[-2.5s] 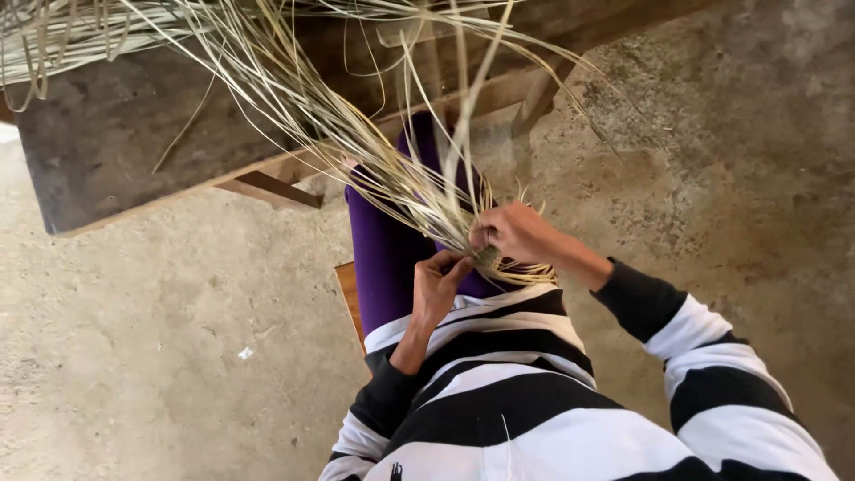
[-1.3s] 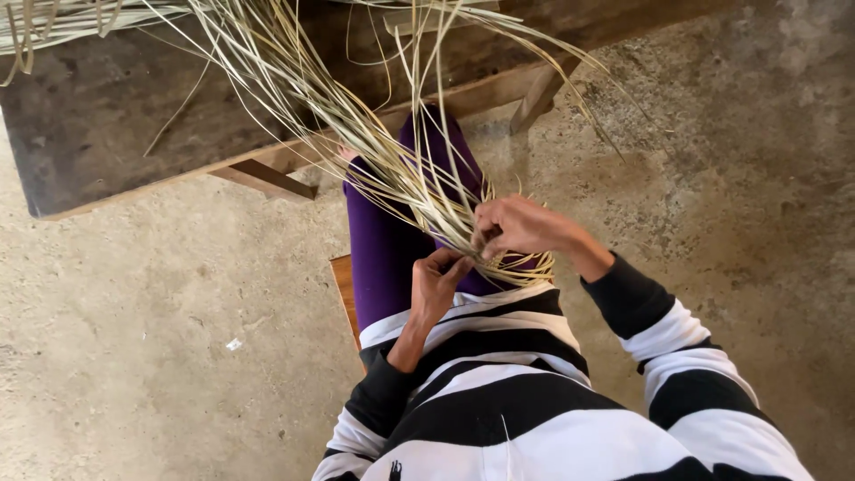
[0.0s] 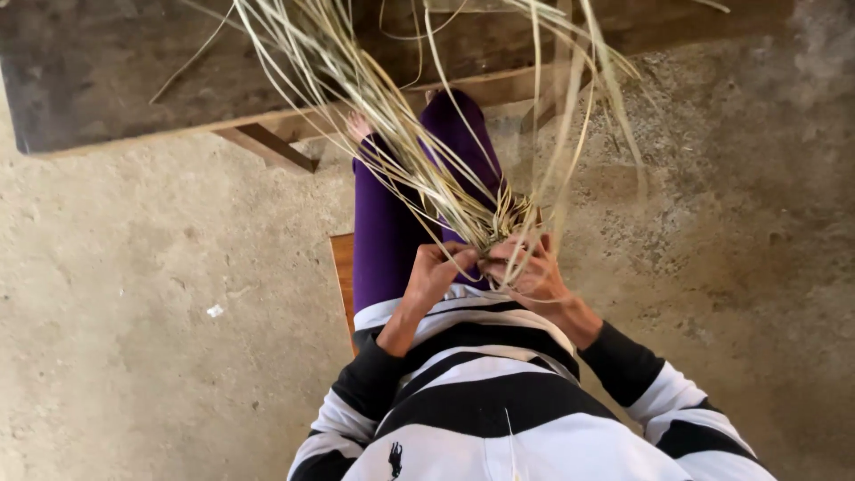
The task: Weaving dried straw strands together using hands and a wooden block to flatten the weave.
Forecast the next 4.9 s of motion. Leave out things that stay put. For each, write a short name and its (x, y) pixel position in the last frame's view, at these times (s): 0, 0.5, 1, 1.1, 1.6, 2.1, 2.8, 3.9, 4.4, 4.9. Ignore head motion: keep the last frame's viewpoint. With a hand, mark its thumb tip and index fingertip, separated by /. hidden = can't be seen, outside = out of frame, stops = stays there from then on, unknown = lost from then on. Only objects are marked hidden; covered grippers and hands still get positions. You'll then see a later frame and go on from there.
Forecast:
left hand: (474, 253)/(478, 255) (482, 252)/(480, 254) (479, 253)/(481, 248) (480, 253)/(482, 248) (481, 255)/(482, 252) (480, 254)/(483, 257) (491, 259)/(485, 264) (493, 252)/(491, 255) (490, 258)/(484, 256) (494, 255)/(490, 269)
right hand: (486, 267)/(486, 270) (456, 251)/(469, 228) (473, 248)/(483, 238) (474, 255)/(487, 240) (477, 254)/(485, 245) (489, 264)/(489, 270) (476, 251)/(485, 239) (489, 253)/(492, 254) (481, 252)/(490, 251) (478, 243)/(488, 239)

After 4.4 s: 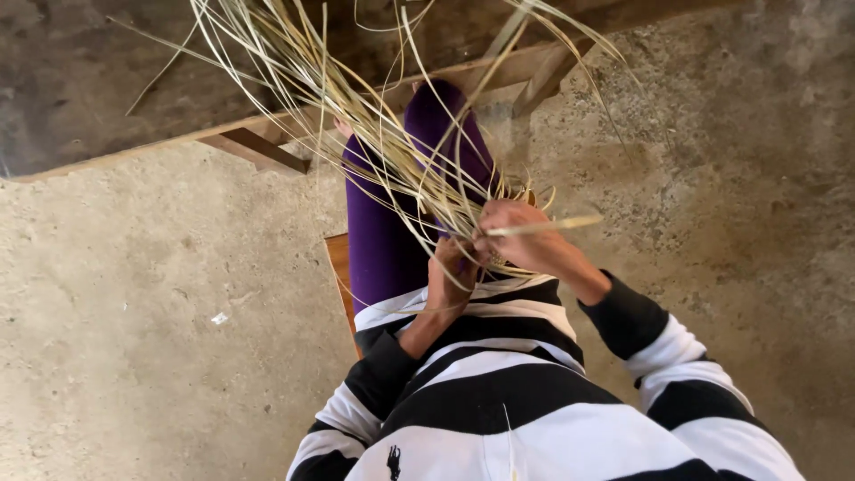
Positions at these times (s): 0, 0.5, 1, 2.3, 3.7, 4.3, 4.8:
left hand: (485, 251)/(480, 249) (490, 247)/(487, 261) (488, 247)/(480, 251) (490, 249)/(487, 256) (478, 239)/(474, 238) stops
right hand: (476, 246)/(484, 245) (472, 237)/(482, 232) (480, 243)/(482, 236) (482, 245)/(491, 240) (464, 217)/(470, 215) (480, 188)/(482, 189) (480, 228)/(485, 236)

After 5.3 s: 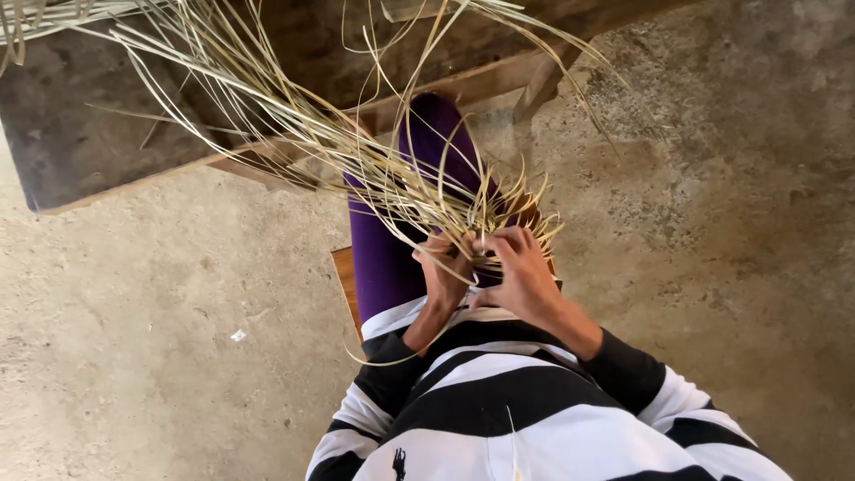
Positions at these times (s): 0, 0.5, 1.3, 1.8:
left hand: (476, 239)/(472, 249) (472, 230)/(464, 248) (461, 228)/(453, 232) (465, 235)/(464, 233)
right hand: (467, 302)/(475, 251) (450, 299)/(447, 296) (606, 229)/(670, 200) (460, 281)/(475, 278)

